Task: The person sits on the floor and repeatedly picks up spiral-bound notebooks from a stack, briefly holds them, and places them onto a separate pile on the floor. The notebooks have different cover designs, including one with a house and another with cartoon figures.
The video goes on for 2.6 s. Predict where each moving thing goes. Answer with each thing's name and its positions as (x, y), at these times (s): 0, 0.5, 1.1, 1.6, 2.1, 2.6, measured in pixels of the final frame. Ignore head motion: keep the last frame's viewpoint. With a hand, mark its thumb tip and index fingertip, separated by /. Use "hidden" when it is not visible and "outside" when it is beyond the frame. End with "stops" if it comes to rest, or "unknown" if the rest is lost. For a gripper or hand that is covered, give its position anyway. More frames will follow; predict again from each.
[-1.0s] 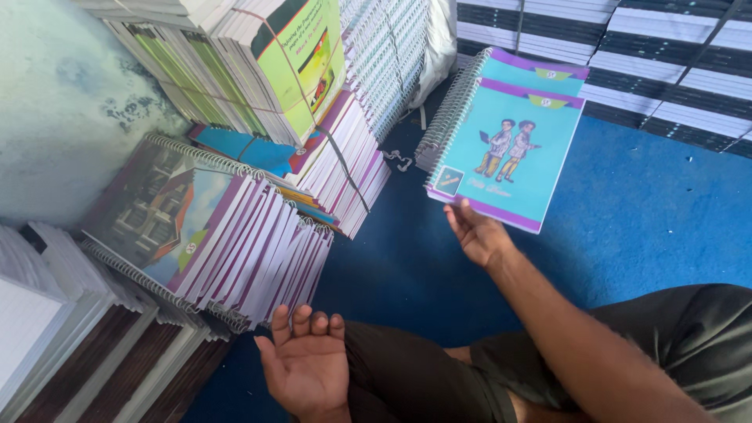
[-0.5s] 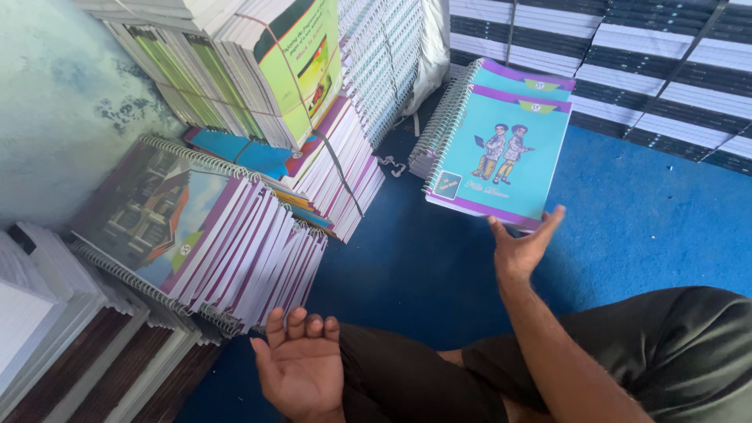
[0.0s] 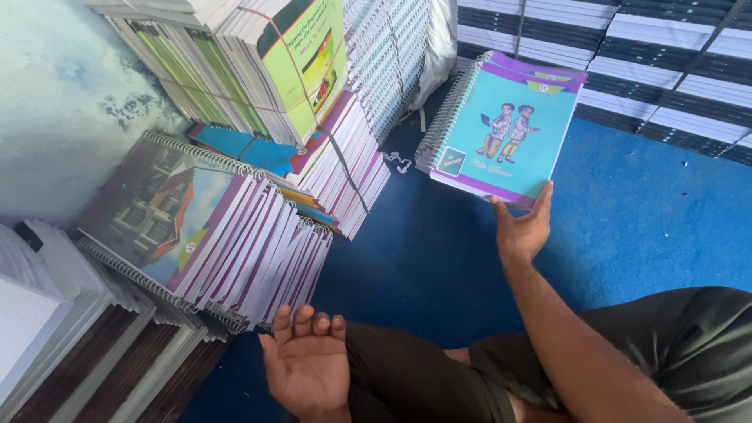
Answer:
teal spiral notebook with cartoon figures: (508, 134) (508, 123) (504, 105) (506, 110) (499, 104) (500, 104)
left hand: (261, 339)/(283, 310) (266, 339)/(290, 309) (268, 337)/(292, 308) (271, 336)/(294, 306) (277, 334)/(297, 306) (279, 336)/(298, 306)
right hand: (492, 199)/(555, 183) (493, 186)/(551, 170) (481, 169)/(537, 153) (493, 186)/(548, 164) (494, 175)/(529, 145) (487, 187)/(493, 143)

